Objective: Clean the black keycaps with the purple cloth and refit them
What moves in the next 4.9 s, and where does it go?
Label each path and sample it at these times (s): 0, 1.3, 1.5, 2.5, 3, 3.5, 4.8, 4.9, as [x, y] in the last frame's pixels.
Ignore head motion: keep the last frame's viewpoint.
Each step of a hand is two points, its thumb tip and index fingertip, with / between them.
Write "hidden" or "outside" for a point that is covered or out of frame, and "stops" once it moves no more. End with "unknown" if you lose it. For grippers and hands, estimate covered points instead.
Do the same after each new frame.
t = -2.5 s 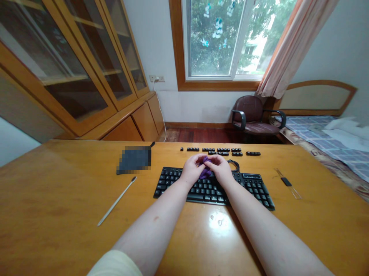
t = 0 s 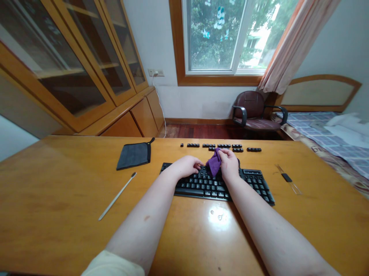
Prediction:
purple cloth: [214, 163] [218, 163] [217, 163] [217, 163] [212, 164] [206, 163] [204, 166] [204, 166]
black keycap: [210, 150] [210, 150] [210, 149] [211, 151] [197, 159] [203, 159] hidden hidden
left hand: [196, 172]/[205, 167] [209, 149]/[210, 148] [209, 148]/[210, 147] [211, 155]/[212, 152] [199, 162]/[200, 158] [203, 162]/[205, 158] stops
right hand: [219, 150]/[220, 151] [224, 150]/[224, 151] [223, 150]/[223, 151] [222, 150]/[222, 151] [216, 151]/[216, 151] [211, 155]/[207, 155] [205, 161]/[204, 160] [204, 162]/[203, 161]

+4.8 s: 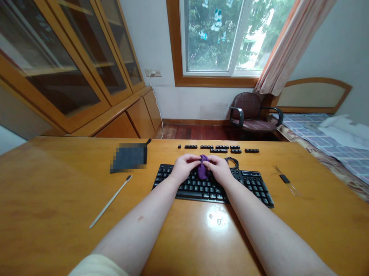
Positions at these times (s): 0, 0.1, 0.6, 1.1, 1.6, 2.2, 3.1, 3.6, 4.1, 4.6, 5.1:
purple cloth: [202, 168] [202, 169] [204, 169] [204, 167] [203, 167] [204, 168] [203, 169] [203, 169] [204, 169] [207, 167] [212, 162]
right hand: [203, 163]/[202, 162] [202, 164]/[201, 163] [205, 161]/[205, 162] [204, 160]/[204, 161] [204, 161]/[202, 159] [205, 162]/[205, 162] [202, 164]/[204, 161] [202, 163]/[206, 162] [203, 163]/[207, 162] [206, 159]/[211, 158] [218, 153]/[221, 154]

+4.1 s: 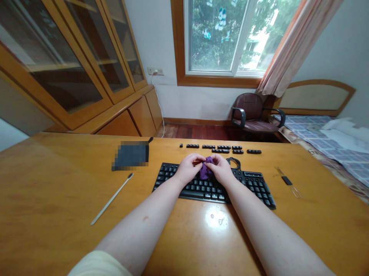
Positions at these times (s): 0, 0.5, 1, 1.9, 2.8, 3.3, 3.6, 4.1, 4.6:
purple cloth: [205, 169] [208, 167] [214, 162] stops
black keycap: hidden [205, 162] [204, 160] [205, 171] stops
left hand: [202, 164]/[205, 161] [204, 164]/[206, 159] [204, 164]/[205, 160] [205, 175]/[206, 172] stops
right hand: [204, 163]/[209, 161] [208, 158]/[213, 158] [220, 152]/[223, 154] stops

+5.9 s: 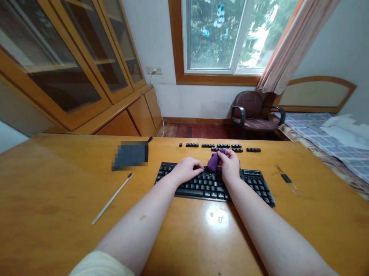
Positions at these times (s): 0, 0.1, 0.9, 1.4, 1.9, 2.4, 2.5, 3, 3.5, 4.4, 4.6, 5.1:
purple cloth: [214, 162] [214, 162] [214, 162] [213, 162] [214, 162] [214, 162] [214, 161] [219, 165] hidden hidden hidden [209, 150]
black keycap: [212, 150] [212, 150] [212, 150] [212, 150] [212, 150] [212, 150] [212, 150] [212, 150] [212, 150] [210, 152] [205, 155] [198, 155]
left hand: [203, 170]/[203, 171] [203, 171]/[203, 171] [204, 173]/[203, 175] [209, 174]/[202, 176] [210, 175]/[203, 176] [205, 172]/[203, 175] [205, 168]/[203, 172] [198, 161]/[200, 162] [199, 162]/[200, 164] [199, 162]/[201, 156] [202, 161]/[206, 153] [199, 158]/[200, 153]
right hand: [220, 151]/[221, 153] [220, 151]/[221, 153] [220, 151]/[221, 153] [219, 151]/[221, 152] [219, 152]/[221, 152] [220, 151]/[221, 153] [221, 152]/[222, 153] [224, 157]/[225, 155] [219, 153]/[217, 146] [211, 155]/[210, 153] [204, 157]/[203, 155] [210, 151]/[207, 147]

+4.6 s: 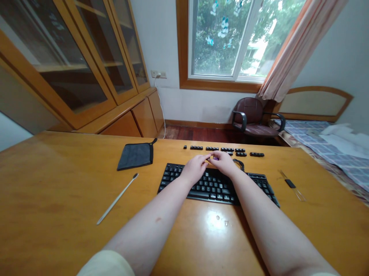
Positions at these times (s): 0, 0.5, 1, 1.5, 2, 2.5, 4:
purple cloth: hidden [214, 153] [208, 160] stops
left hand: [207, 164]/[211, 156] [204, 161]/[205, 156] stops
right hand: [209, 160]/[207, 157] [215, 154]/[212, 150] [210, 154]/[205, 154] [206, 158]/[204, 154] [207, 160]/[203, 156] [207, 160]/[204, 160] [208, 158]/[206, 158]

